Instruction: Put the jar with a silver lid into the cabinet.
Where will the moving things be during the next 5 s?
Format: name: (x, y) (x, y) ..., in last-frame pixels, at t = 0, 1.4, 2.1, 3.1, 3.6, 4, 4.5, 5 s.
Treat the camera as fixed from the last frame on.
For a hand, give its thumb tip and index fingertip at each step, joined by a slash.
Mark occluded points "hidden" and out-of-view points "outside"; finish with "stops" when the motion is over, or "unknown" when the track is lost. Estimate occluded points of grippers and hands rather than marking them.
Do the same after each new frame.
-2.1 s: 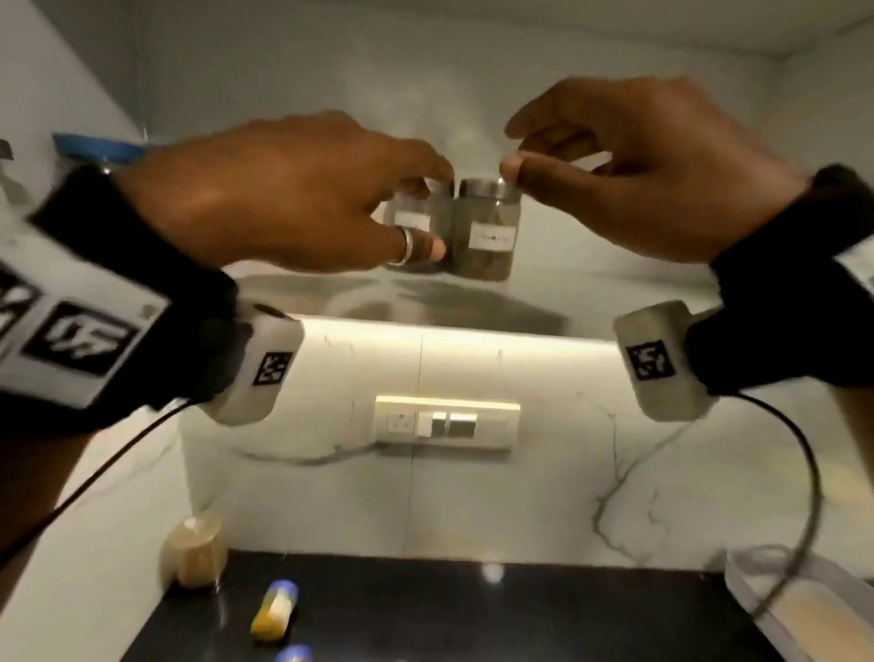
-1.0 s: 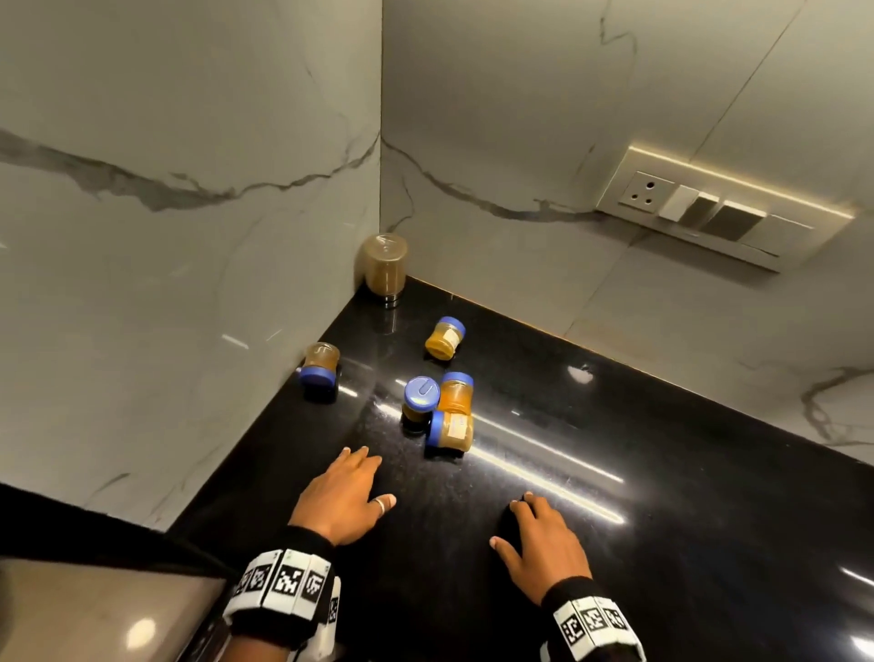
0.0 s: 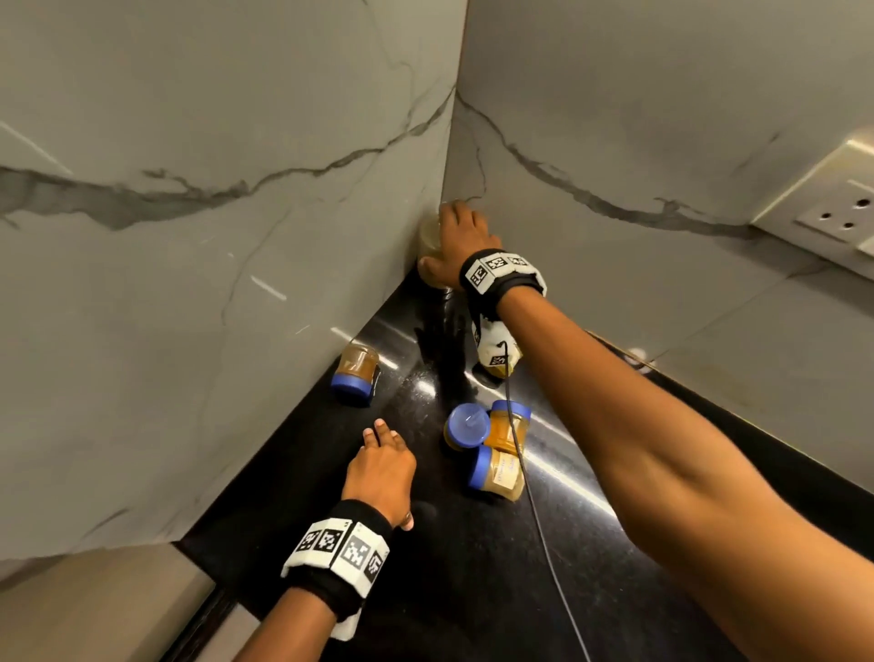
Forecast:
glass jar with silver lid: (437, 246) (720, 611) outside outside hidden hidden hidden hidden
left hand: (405, 521)/(390, 423) (707, 584)/(696, 588) outside unknown
right hand: (424, 264)/(445, 214) outside outside unknown

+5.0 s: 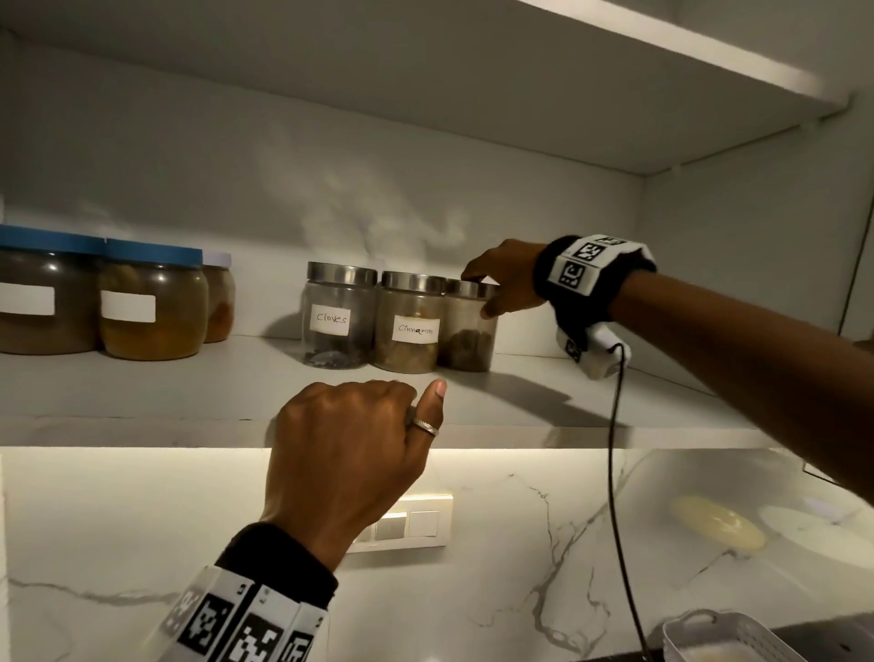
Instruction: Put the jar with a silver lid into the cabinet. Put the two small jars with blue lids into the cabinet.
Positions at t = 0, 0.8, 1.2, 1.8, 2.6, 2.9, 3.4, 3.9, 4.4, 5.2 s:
left hand: (439, 388)/(394, 440) (439, 387)/(396, 424) (430, 397)/(391, 435) outside outside outside outside outside outside outside
right hand: (481, 311)/(467, 278) (462, 296)/(460, 249) (475, 285)/(467, 265) outside/(467, 585) outside outside outside outside outside outside

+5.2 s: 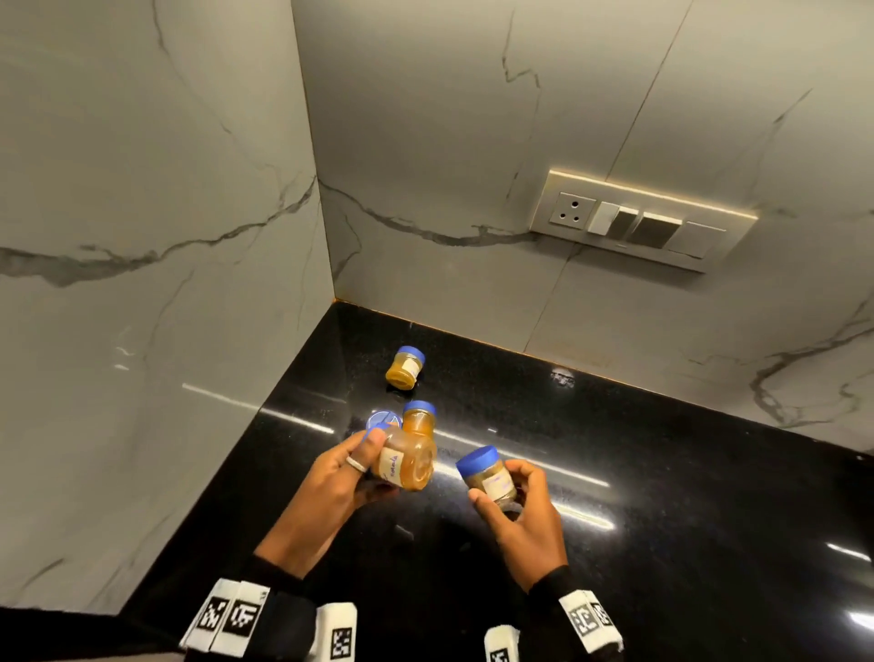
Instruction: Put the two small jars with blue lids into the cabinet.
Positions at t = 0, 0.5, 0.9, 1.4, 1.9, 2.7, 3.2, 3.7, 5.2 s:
small blue-lidded jar of tan powder: (488, 476) (767, 385) hidden hidden hidden hidden outside outside hidden
small blue-lidded jar of brown masala: (399, 457) (626, 324) hidden outside hidden outside outside outside hidden
left hand: (384, 431)/(406, 430) (655, 328)/(624, 267) unknown
right hand: (475, 498)/(503, 468) (727, 428)/(843, 382) unknown

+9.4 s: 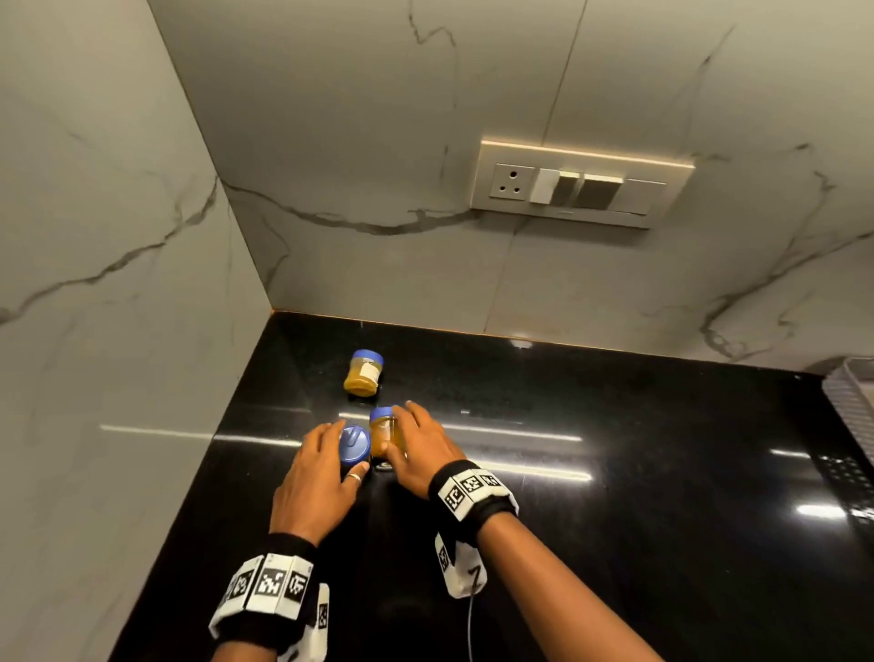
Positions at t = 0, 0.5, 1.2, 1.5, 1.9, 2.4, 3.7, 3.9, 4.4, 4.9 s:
small blue-lidded jar of sambar powder: (354, 448) (364, 462) (432, 530) (475, 576) outside outside hidden hidden hidden outside
small blue-lidded jar of orange powder: (384, 433) (394, 436) (490, 530) (536, 575) outside outside hidden hidden hidden outside
left hand: (365, 465)/(346, 425) (378, 481)/(364, 446) (432, 525)/(440, 505) (459, 562)/(488, 541) outside/(601, 630) outside unknown
right hand: (387, 445)/(394, 408) (385, 452)/(382, 427) (495, 531)/(487, 507) (552, 561)/(513, 544) outside/(638, 616) outside unknown

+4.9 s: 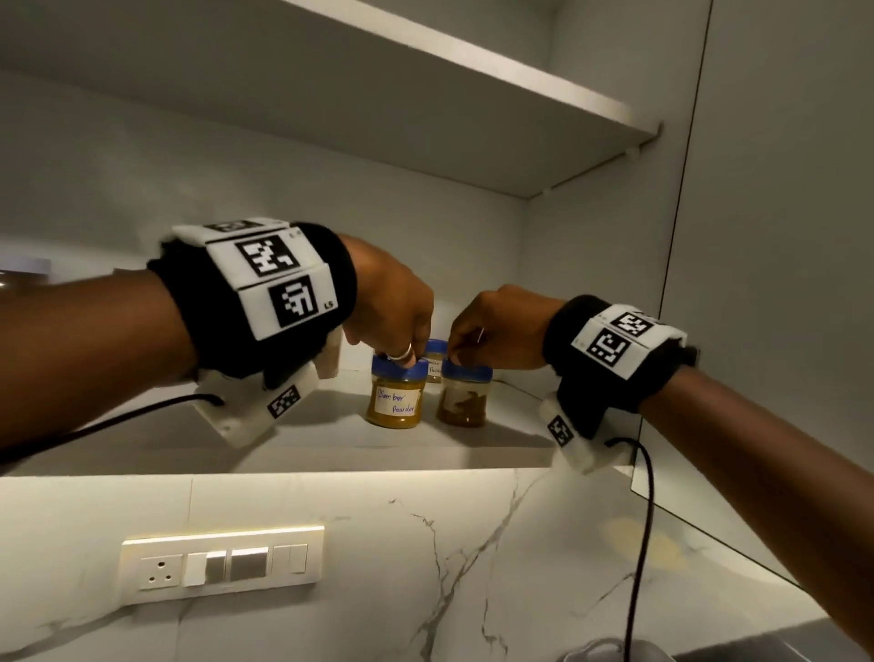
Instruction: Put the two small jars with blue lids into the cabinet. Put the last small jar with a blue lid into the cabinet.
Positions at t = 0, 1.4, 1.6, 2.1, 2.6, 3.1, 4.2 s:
small blue-lidded jar of sambar powder: (396, 392) (409, 366) (407, 365) (406, 366) (406, 366) hidden hidden
small blue-lidded jar of orange powder: (464, 393) (447, 370) (447, 368) (447, 370) (447, 370) hidden hidden
left hand: (415, 353)/(422, 352) (414, 339)/(424, 337) (412, 339)/(422, 334) (433, 297)/(440, 276) outside/(336, 582) outside outside
right hand: (455, 352)/(449, 356) (453, 347)/(445, 350) (449, 349)/(445, 350) (450, 278)/(434, 265) (335, 624)/(308, 593) outside outside

